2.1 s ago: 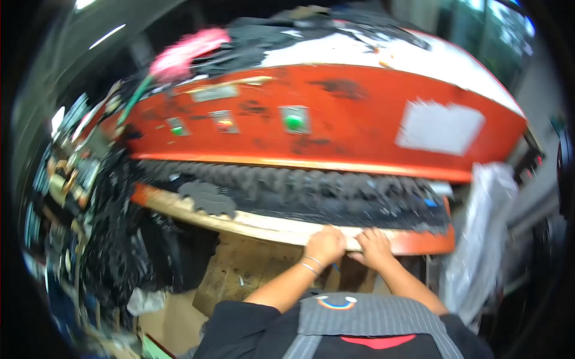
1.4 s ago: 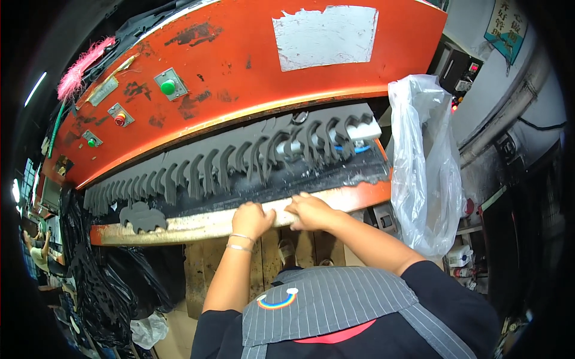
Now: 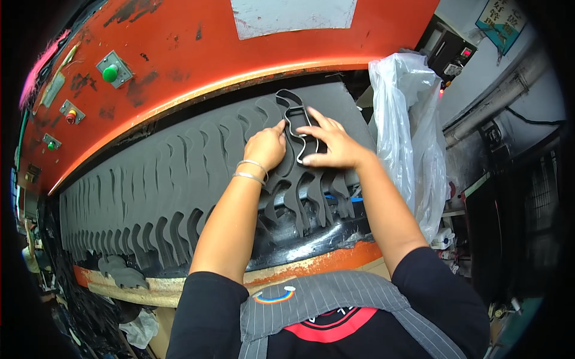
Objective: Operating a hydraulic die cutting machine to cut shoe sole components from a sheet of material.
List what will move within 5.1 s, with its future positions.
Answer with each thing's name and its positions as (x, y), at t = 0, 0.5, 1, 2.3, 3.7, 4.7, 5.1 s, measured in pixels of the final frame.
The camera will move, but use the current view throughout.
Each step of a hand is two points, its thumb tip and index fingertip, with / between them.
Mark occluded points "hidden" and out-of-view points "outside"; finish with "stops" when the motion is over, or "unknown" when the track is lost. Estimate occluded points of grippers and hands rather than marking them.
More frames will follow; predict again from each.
curved metal cutting die: (297, 126) (301, 129) (311, 123) (311, 123) (311, 123) (322, 97) (326, 99)
left hand: (281, 135)/(282, 123) (284, 136)/(286, 122) (132, 173)/(126, 164) (247, 258)/(247, 242) (312, 169)/(300, 157) (306, 113)/(305, 98) (308, 114)/(307, 98)
right hand: (307, 164)/(301, 130) (307, 170)/(308, 135) (285, 189)/(297, 152) (294, 249)/(297, 243) (357, 144)/(357, 134) (333, 126)/(324, 104) (333, 144)/(332, 107)

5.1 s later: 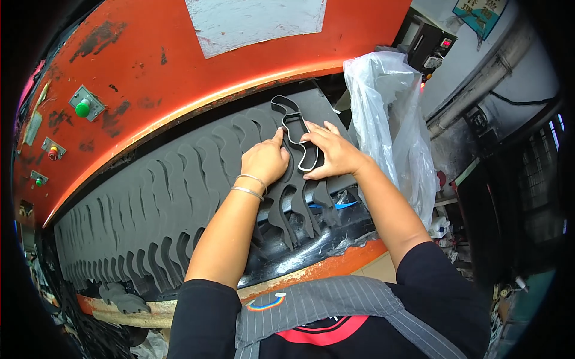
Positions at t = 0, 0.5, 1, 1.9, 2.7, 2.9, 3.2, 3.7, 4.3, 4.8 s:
curved metal cutting die: (297, 133) (296, 163) (296, 163) (296, 163) (296, 163) (296, 163) (296, 163) (292, 143) (314, 138) (316, 143)
left hand: (281, 150)/(279, 130) (156, 200)/(144, 186) (48, 254)/(40, 248) (260, 295)/(259, 287) (270, 274)/(262, 275) (270, 276)/(261, 278) (291, 219)/(282, 212) (300, 160)/(282, 152) (294, 153)/(292, 133) (297, 152)/(297, 133)
right hand: (310, 178)/(305, 139) (281, 203)/(282, 152) (63, 220)/(61, 209) (287, 323)/(304, 318) (310, 341)/(318, 330) (310, 301)/(320, 293) (300, 174)/(301, 166) (301, 151)/(296, 145) (321, 162)/(310, 145) (315, 185)/(320, 148)

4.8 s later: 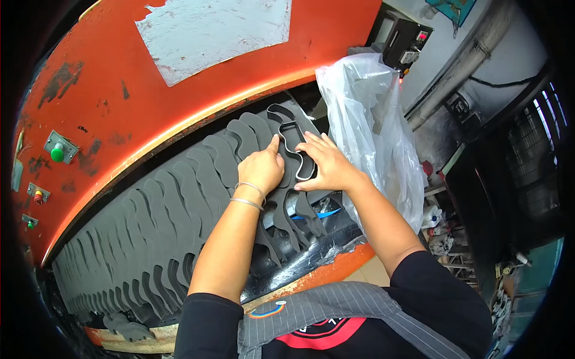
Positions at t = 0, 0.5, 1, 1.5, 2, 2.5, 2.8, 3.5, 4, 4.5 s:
curved metal cutting die: (293, 142) (260, 196) (260, 196) hidden hidden hidden hidden (298, 145) (301, 144) (316, 124)
left hand: (276, 156)/(274, 138) (191, 199)/(182, 178) unknown
right hand: (299, 187)/(299, 148) (307, 177)/(319, 128) (73, 277)/(61, 255) (193, 311)/(190, 301) (307, 326)/(308, 319) (350, 336)/(349, 329) (364, 316)/(360, 309) (310, 183)/(309, 179) (315, 187)/(317, 185) (339, 128)/(338, 133)

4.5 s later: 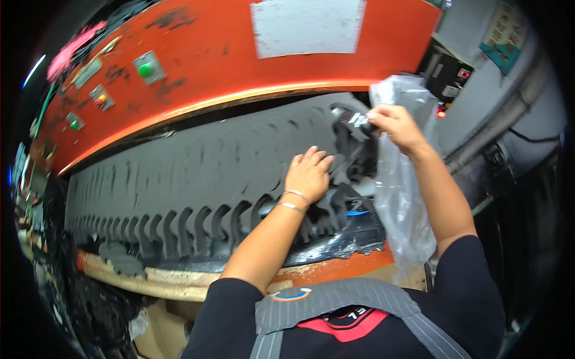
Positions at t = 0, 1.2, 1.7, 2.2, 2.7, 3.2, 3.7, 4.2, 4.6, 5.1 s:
curved metal cutting die: (352, 121) (233, 252) (219, 254) (208, 256) (198, 258) stops
small stack of gray foam pieces: (122, 259) (122, 259) (134, 293) (136, 266) (134, 273) (125, 261) (124, 200) (247, 152) (255, 160) (259, 161)
bunch of wavy gray foam pieces: hidden hidden hidden hidden hidden (333, 142) (321, 133) (394, 153) (331, 128) (298, 143)
left hand: (324, 172)/(329, 157) (218, 309)/(200, 292) (136, 304)/(133, 301) (149, 274)/(135, 249) (143, 281)/(137, 260) (127, 264)/(123, 255) (128, 209)/(118, 197) (255, 151)/(247, 150) (264, 153)/(251, 146) (274, 150)/(263, 144)
right hand: (366, 122)/(366, 128) (238, 262)/(224, 241) (150, 250)/(143, 240) (148, 193)/(150, 183) (220, 134)/(232, 126) (321, 134)/(337, 142) (315, 149)/(324, 144) (401, 138)/(391, 139) (321, 128)/(344, 109) (292, 133)/(315, 129)

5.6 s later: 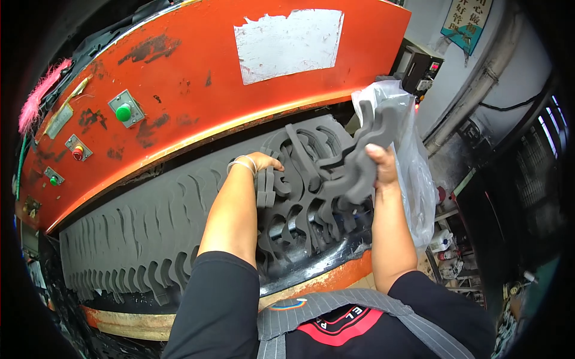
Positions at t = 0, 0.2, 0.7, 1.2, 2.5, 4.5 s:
small stack of gray foam pieces: (266, 180) (263, 185) (251, 177) (356, 151) hidden hidden
bunch of wavy gray foam pieces: (364, 153) (311, 158) (281, 156) (401, 159) (413, 163) hidden
left hand: (281, 172)/(268, 167) (276, 169)/(266, 169) (266, 166)/(260, 165) (368, 176)/(377, 142) (407, 212)/(391, 212) (218, 190)/(208, 186)
right hand: (364, 146)/(357, 124) (312, 148)/(309, 139) (273, 145)/(277, 135) (394, 189)/(405, 132) (442, 162)/(445, 152) (245, 174)/(245, 178)

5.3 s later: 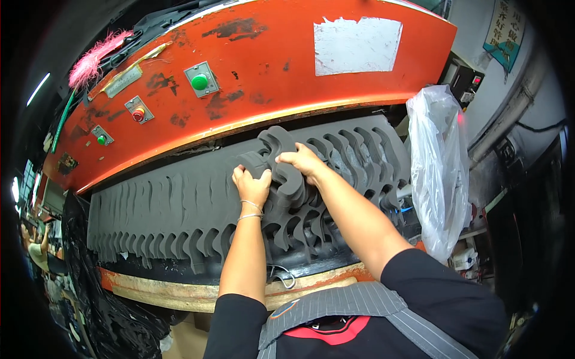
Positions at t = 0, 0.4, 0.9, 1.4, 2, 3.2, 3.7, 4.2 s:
thick bundle of gray foam pieces: (277, 169) (251, 177) (253, 175) (250, 170) (438, 112) hidden hidden hidden
large clear plastic bag: (438, 171) (438, 171) (438, 171) (438, 171) (438, 171) (432, 174) (424, 180) (424, 180)
left hand: (264, 173)/(247, 172) (250, 191)/(243, 183) (250, 189)/(243, 182) (243, 179)/(235, 171) (395, 152)/(382, 124) (417, 233)/(408, 227) (186, 198)/(179, 194) (185, 192)/(178, 193)
right hand: (273, 161)/(289, 140) (256, 165)/(274, 148) (256, 165)/(280, 151) (255, 155)/(277, 142) (435, 125)/(455, 106) (447, 239)/(447, 235) (312, 173)/(307, 150) (232, 185)/(258, 160)

